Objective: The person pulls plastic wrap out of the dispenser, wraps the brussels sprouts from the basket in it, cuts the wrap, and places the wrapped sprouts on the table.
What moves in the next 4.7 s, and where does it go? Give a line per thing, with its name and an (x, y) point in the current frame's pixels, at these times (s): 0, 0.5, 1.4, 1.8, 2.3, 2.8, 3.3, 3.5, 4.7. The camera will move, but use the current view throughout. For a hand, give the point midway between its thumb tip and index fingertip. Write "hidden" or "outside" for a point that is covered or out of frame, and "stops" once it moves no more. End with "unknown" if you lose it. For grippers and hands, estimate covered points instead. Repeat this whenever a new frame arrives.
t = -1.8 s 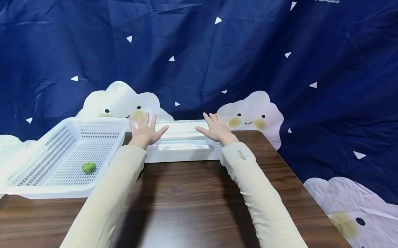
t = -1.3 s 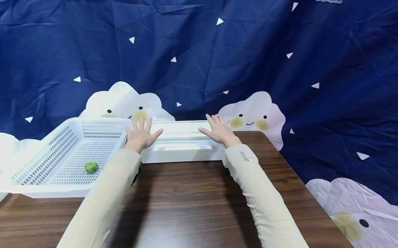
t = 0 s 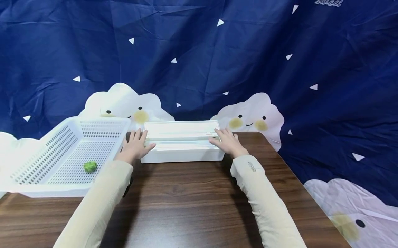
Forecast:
left hand: (155, 137) (155, 140) (154, 143) (154, 142) (154, 141) (153, 137) (152, 134) (152, 133) (148, 125)
right hand: (217, 134) (218, 142) (221, 145) (222, 144) (222, 141) (224, 136) (226, 132) (227, 131) (233, 127)

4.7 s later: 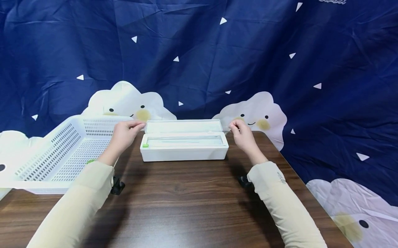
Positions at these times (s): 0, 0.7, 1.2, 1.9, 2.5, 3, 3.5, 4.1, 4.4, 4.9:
clear plastic wrap sheet: (187, 134) (186, 137) (185, 143) (186, 158) (185, 168) (185, 172) stops
left hand: (150, 123) (147, 126) (144, 138) (146, 167) (149, 186) (152, 192) (151, 195) (151, 197) stops
right hand: (235, 126) (238, 131) (240, 146) (239, 172) (234, 186) (231, 188) (231, 190) (232, 194) (232, 196) (230, 191)

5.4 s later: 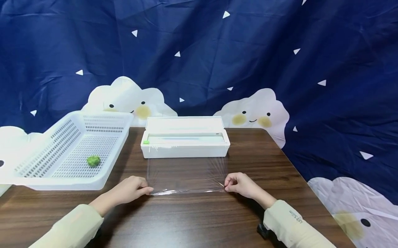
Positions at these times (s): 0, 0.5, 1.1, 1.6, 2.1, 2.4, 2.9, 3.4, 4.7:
left hand: (153, 194) (156, 193) (158, 188) (159, 187) (158, 186) (159, 180) (149, 155) (117, 128) (96, 139)

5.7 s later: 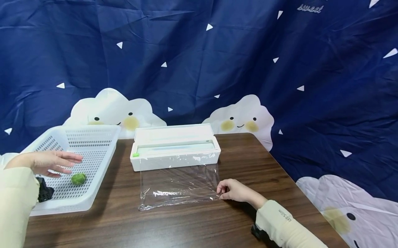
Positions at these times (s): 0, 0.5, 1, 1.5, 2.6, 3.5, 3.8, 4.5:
green brussels sprout: (78, 179) (78, 179) (78, 179) (79, 180) (86, 152) (109, 143) (126, 145) (161, 155)
left hand: (84, 163) (86, 164) (88, 173) (89, 177) (90, 149) (115, 140) (133, 143) (167, 153)

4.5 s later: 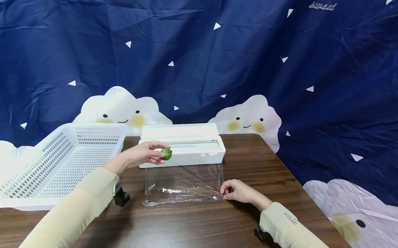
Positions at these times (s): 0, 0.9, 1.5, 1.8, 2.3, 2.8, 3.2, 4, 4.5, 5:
green brussels sprout: (165, 154) (188, 175) (188, 182) stops
left hand: (172, 152) (195, 174) (195, 181) (198, 183) (198, 182) (195, 180) (186, 178) (163, 195) (156, 205) (154, 203)

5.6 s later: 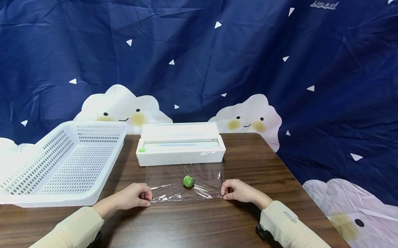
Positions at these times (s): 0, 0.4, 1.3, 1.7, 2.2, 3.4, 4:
clear plastic wrap sheet: (186, 180) (186, 180) (185, 173) stops
left hand: (155, 202) (155, 200) (155, 185) (156, 181) (157, 175) (160, 181) (161, 179)
right hand: (229, 197) (229, 195) (228, 183) (227, 180) (225, 176) (219, 178) (219, 177)

